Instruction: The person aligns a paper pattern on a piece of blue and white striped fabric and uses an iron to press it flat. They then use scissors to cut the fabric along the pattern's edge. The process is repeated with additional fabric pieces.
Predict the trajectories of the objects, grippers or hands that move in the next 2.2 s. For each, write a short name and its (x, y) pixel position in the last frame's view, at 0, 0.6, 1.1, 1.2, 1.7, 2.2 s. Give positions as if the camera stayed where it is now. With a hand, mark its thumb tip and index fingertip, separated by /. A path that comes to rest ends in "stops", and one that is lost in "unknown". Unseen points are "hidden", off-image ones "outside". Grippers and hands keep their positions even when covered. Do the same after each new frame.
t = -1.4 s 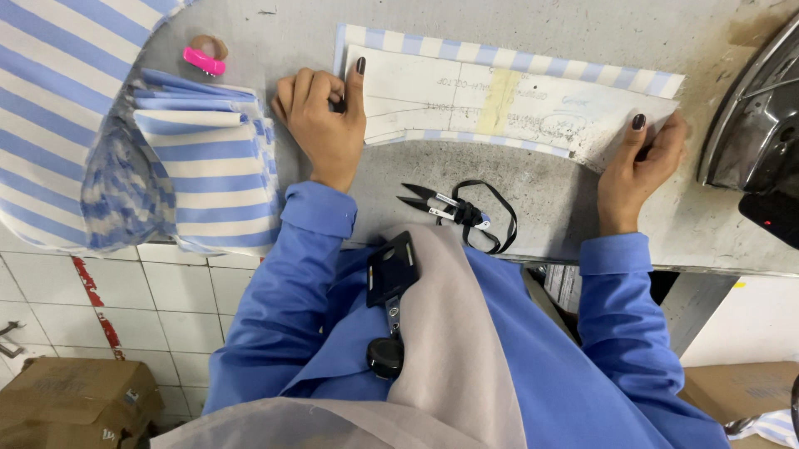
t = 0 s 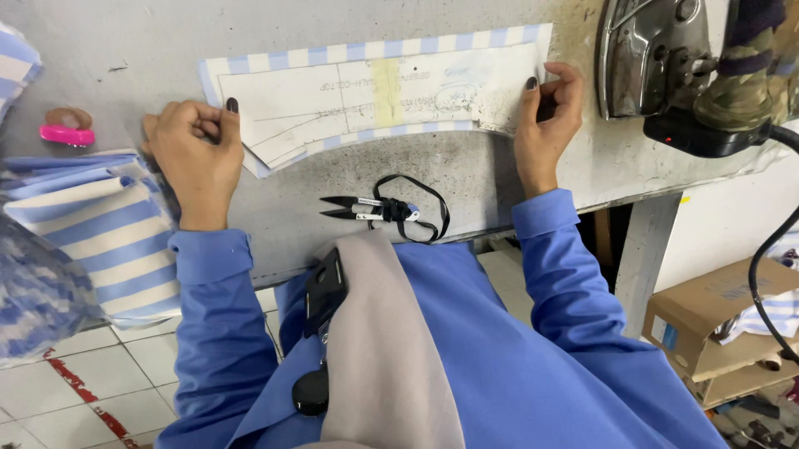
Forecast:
left hand: (227, 119)/(221, 141) (233, 117)/(229, 138) (233, 116)/(228, 137) (235, 113)/(228, 137) (207, 112)/(200, 111) (205, 96)/(203, 96)
right hand: (535, 88)/(546, 77) (537, 94)/(540, 83) (546, 113)/(548, 84) (527, 107)/(536, 77) (519, 112)/(532, 77) (533, 115)/(550, 83)

